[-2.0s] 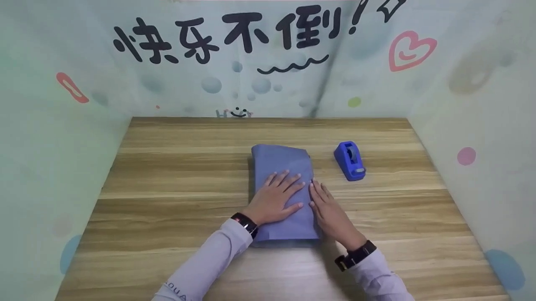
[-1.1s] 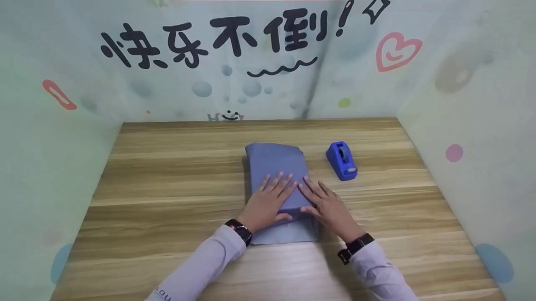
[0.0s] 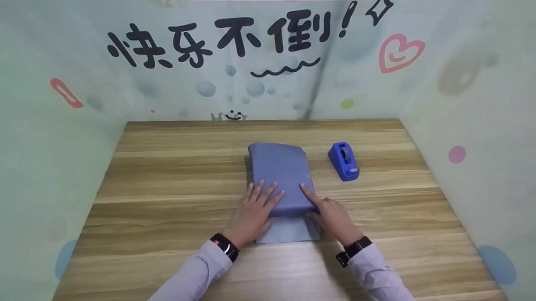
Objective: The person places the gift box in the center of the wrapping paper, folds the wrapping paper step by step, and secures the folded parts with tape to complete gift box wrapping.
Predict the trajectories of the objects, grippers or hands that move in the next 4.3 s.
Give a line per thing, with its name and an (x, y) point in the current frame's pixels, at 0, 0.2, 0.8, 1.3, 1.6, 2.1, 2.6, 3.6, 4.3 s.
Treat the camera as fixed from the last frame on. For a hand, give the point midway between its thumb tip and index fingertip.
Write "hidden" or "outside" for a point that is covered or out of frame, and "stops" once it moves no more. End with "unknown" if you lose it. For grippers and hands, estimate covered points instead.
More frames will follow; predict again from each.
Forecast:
left hand: (276, 199) (289, 195) (303, 191) (305, 193) (305, 194) (305, 194) (305, 195) (305, 194) (300, 195)
right hand: (303, 195) (304, 195) (309, 198) (316, 210) (319, 209) (317, 230) (312, 222) (308, 224) (301, 221)

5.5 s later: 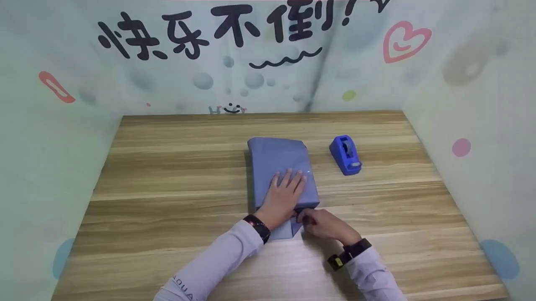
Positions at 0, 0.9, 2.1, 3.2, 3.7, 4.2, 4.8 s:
left hand: (299, 189) (298, 188) (298, 184) (283, 181) (253, 208) (258, 212) (274, 213)
right hand: (303, 218) (313, 211) (300, 219) (294, 208) stops

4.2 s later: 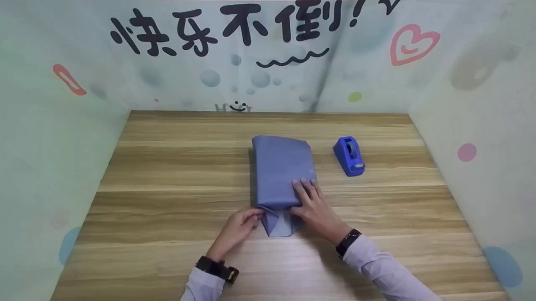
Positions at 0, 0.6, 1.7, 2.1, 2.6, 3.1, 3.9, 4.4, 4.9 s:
left hand: (260, 209) (276, 210) (256, 204) (255, 203) (255, 212) (262, 218) (270, 216) (272, 213) (272, 206)

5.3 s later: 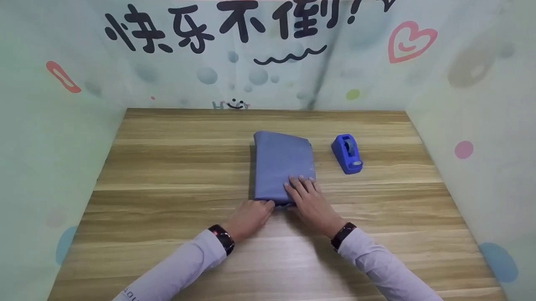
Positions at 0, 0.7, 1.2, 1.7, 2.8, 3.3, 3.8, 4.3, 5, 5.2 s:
left hand: (270, 203) (276, 187) (277, 192) stops
right hand: (287, 190) (285, 186) (298, 179) (357, 158) (353, 156) (354, 156) (360, 149) (364, 153) (361, 161) (358, 162)

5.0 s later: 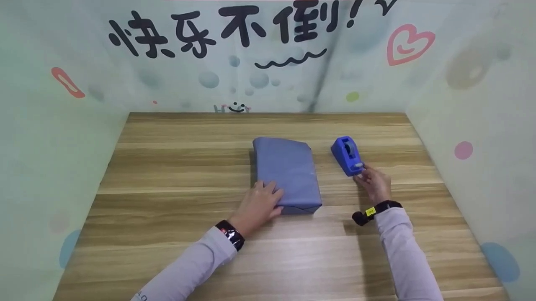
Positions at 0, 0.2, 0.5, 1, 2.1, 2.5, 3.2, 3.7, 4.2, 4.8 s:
small strip of clear tape: hidden hidden hidden hidden hidden hidden hidden hidden (363, 170) (344, 177)
right hand: (362, 163) (359, 163) (360, 164) (361, 163) (364, 162) (359, 164) (361, 164) (360, 165) (363, 165) (348, 166)

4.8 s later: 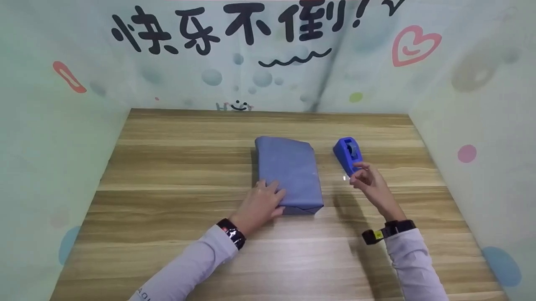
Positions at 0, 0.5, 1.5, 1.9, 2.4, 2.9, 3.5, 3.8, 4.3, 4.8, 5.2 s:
gift box in blue wrapping paper: (288, 175) (287, 174) (287, 175) (287, 174) (287, 175) (287, 175) (292, 182) (294, 184) stops
small strip of clear tape: (346, 178) (295, 202) hidden hidden hidden hidden hidden hidden hidden hidden hidden
left hand: (282, 194) (281, 194) (280, 196) (282, 195) (281, 195) (275, 182) (264, 195) (263, 197) (267, 178) (267, 169) (262, 166)
right hand: (350, 167) (297, 197) (284, 197) (287, 193) (300, 181) (310, 177) (316, 192) (320, 192) (317, 185) (316, 174) (319, 169)

